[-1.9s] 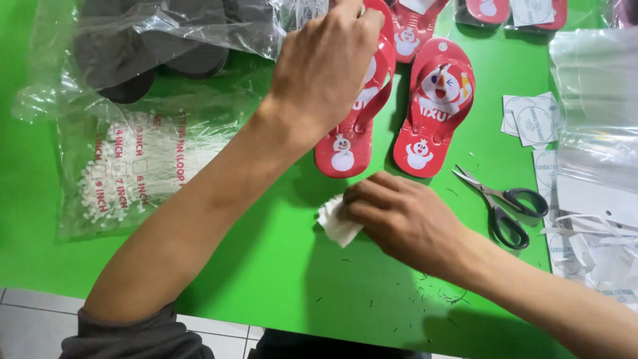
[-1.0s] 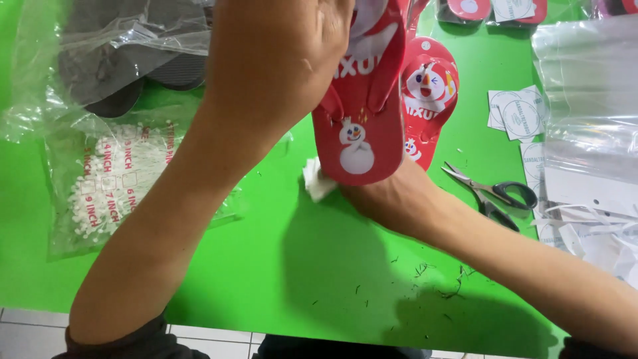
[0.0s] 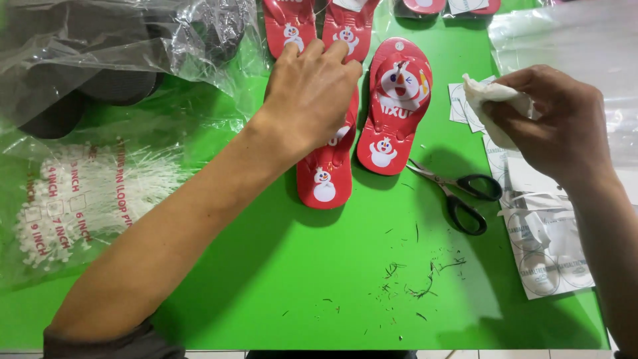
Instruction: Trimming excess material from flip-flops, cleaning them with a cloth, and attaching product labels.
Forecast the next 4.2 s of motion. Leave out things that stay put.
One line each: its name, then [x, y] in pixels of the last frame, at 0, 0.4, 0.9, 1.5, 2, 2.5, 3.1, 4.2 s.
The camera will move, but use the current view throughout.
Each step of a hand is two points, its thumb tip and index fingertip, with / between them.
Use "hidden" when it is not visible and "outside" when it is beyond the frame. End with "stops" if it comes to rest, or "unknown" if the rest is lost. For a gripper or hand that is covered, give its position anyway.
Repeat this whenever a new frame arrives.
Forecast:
red snowman flip-flop: [325, 135] [297, 134] [282, 137] stops
red snowman flip-flop: [395, 107] [395, 107] [395, 108] [354, 42] [361, 97] [362, 103] [347, 107] [347, 107]
white cloth: [496, 108] [485, 104] [470, 83] [417, 193] [368, 297] [425, 175] [445, 163] [523, 147]
black-handled scissors: [454, 190] [454, 190] [454, 190] [454, 190] [454, 190] [454, 190] [454, 190] [491, 137]
stack of square white labels: [469, 104] [469, 104] [469, 104] [424, 178] [399, 221] [417, 257] [417, 257] [468, 248]
single square white label: hidden hidden hidden hidden [374, 186] [374, 186] [374, 186] [423, 165]
left hand: [328, 89]/[341, 82] [312, 79]/[306, 83] [396, 84]/[380, 57] outside/[306, 11] [330, 53]/[337, 51] [338, 64]/[349, 52] [375, 127]/[381, 106] [432, 228]/[454, 210]
right hand: [482, 112]/[493, 87] [471, 106]/[482, 89] [462, 85]/[467, 67] [366, 101]/[361, 95] [376, 286]/[361, 293] [439, 177]/[421, 170] [459, 157]/[442, 156] [499, 180]/[502, 131]

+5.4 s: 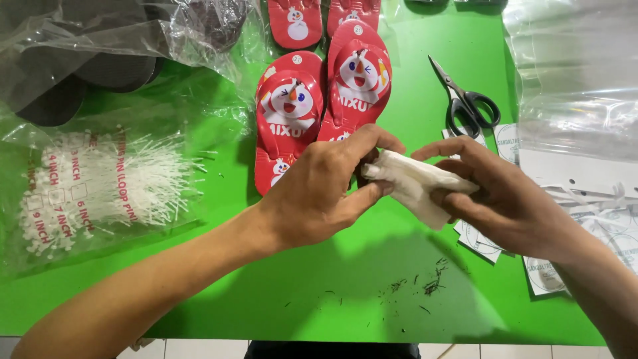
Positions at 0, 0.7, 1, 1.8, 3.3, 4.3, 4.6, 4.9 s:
white cloth: [419, 184] [428, 166] [422, 186] [402, 175] [429, 122] [446, 131] [427, 136] [424, 152]
left hand: [387, 187]/[392, 161] [396, 192]/[393, 177] [381, 183]/[384, 181] [372, 141]/[385, 129] [410, 173]/[411, 129] [424, 177]/[405, 115] [408, 169]/[400, 138] [410, 183]/[384, 165]
right hand: [440, 203]/[419, 171] [459, 173]/[445, 156] [457, 168]/[432, 172] [452, 213]/[421, 161] [433, 172]/[453, 114] [456, 150]/[452, 112] [432, 169]/[484, 99] [416, 170]/[414, 175]

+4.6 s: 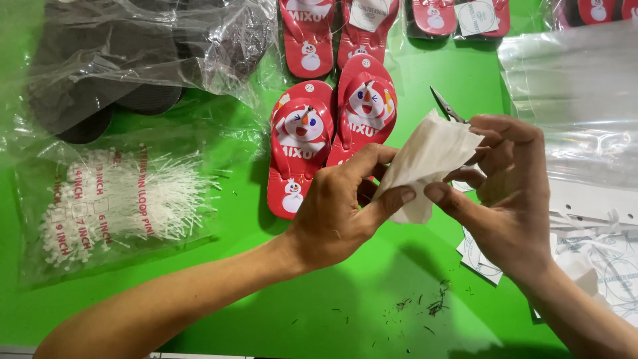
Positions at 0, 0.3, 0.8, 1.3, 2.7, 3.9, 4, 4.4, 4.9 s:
red snowman flip-flop: [361, 124] [361, 124] [362, 125] [382, 144] [376, 152] [376, 157] [379, 158] [403, 150] [389, 193]
white cloth: [429, 163] [425, 176] [455, 116] [429, 135] [453, 111] [434, 202] [454, 181] [513, 146] [505, 161]
left hand: [412, 193]/[404, 164] [414, 206]/[389, 188] [357, 140]/[352, 90] [356, 114]/[364, 101] [369, 114]/[390, 110] [371, 120]/[398, 106] [373, 111]/[388, 95] [425, 117]/[426, 118] [411, 246]/[434, 161]
right hand: [434, 193]/[480, 131] [418, 193]/[416, 198] [455, 135]/[461, 115] [433, 146]/[439, 127] [452, 127]/[447, 103] [458, 224]/[430, 206] [479, 198]/[452, 181] [527, 158]/[513, 135] [523, 174]/[503, 145]

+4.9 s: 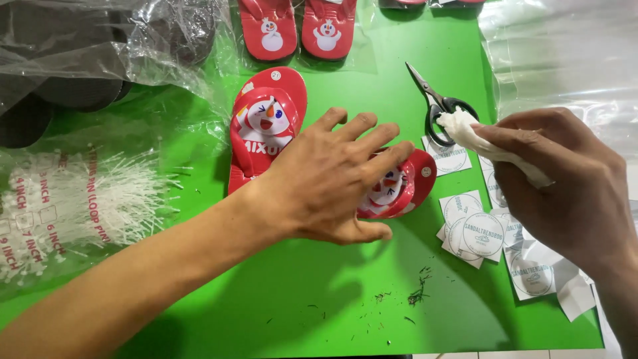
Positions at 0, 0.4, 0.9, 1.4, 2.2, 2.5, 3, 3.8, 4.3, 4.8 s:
red snowman flip-flop: [264, 142] [264, 142] [264, 142] [264, 142] [264, 142] [274, 145] [288, 168] [292, 168] [269, 173] [260, 190]
red snowman flip-flop: [364, 182] [360, 180] [357, 179] [358, 180] [370, 122] stops
white cloth: [483, 143] [462, 147] [384, 161] [414, 170] [322, 207] [266, 207] [224, 196] [123, 261] [133, 246] [248, 158]
left hand: [388, 237]/[409, 146] [395, 191]/[399, 175] [387, 205]/[376, 206] [388, 202]/[370, 209] [344, 96]/[322, 69] [281, 120]/[270, 84] [289, 120]/[275, 125] [299, 120]/[281, 123] [288, 120]/[274, 133] [294, 178]/[269, 141]
right hand: [503, 156]/[481, 125] [483, 162]/[461, 135] [420, 186]/[384, 172] [452, 202]/[417, 176] [441, 216]/[397, 199] [391, 205]/[355, 189] [306, 189]/[275, 170] [295, 239]/[265, 221] [367, 215]/[334, 200] [328, 169]/[302, 155]

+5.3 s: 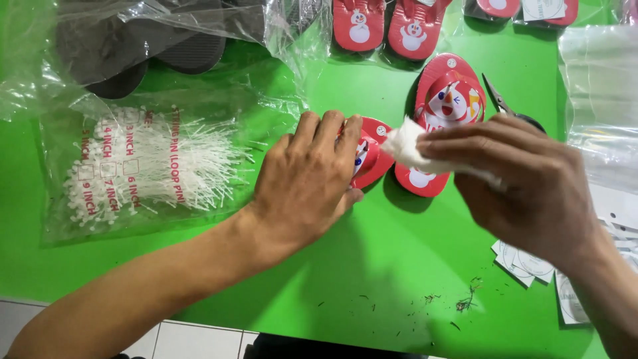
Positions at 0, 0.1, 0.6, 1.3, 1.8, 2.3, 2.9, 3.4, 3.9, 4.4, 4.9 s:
red snowman flip-flop: [334, 172] [335, 173] [321, 176] [328, 175] [358, 134] [359, 132] [361, 142] [357, 146] [363, 144] [354, 143] [354, 143]
red snowman flip-flop: [442, 124] [442, 124] [442, 124] [442, 124] [442, 124] [442, 124] [425, 144] [424, 145] [430, 146] [432, 145] [426, 145]
white cloth: [419, 148] [425, 116] [351, 137] [428, 162] [534, 132] [549, 91] stops
left hand: [357, 192]/[354, 121] [347, 173]/[358, 127] [372, 176]/[359, 177] [364, 167]/[365, 144] [407, 128]/[371, 84] [359, 93]/[382, 72] [345, 98]/[362, 98] [354, 92]/[370, 93] [363, 100]/[383, 80] [435, 148]/[455, 119] [415, 115]/[417, 110]
right hand: [443, 169]/[420, 167] [441, 134]/[421, 127] [382, 155]/[351, 149] [464, 163]/[434, 165] [567, 140]/[559, 124] [572, 81]/[573, 52] [446, 111]/[437, 90] [441, 95]/[436, 96] [498, 113]/[496, 77] [614, 206]/[611, 175] [606, 183]/[611, 157]

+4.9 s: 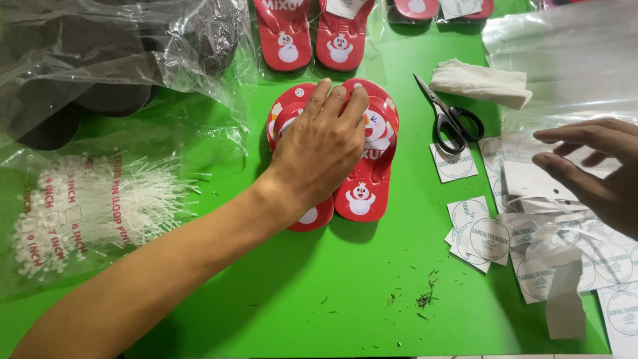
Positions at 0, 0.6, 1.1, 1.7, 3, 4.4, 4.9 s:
thin white plastic loop pin: hidden hidden hidden hidden [316, 157] [394, 156] [433, 127]
left hand: [347, 124]/[351, 118] [303, 174]/[300, 159] [95, 189]/[106, 167] [98, 188]/[112, 164] [185, 183]/[167, 154] [391, 167]/[393, 166] [421, 134]/[425, 115]
right hand: [539, 163]/[540, 137] [529, 210]/[523, 184] [238, 215]/[228, 196] [197, 209]/[181, 183] [375, 156]/[370, 153] [389, 184]/[393, 149] [430, 118]/[442, 107]

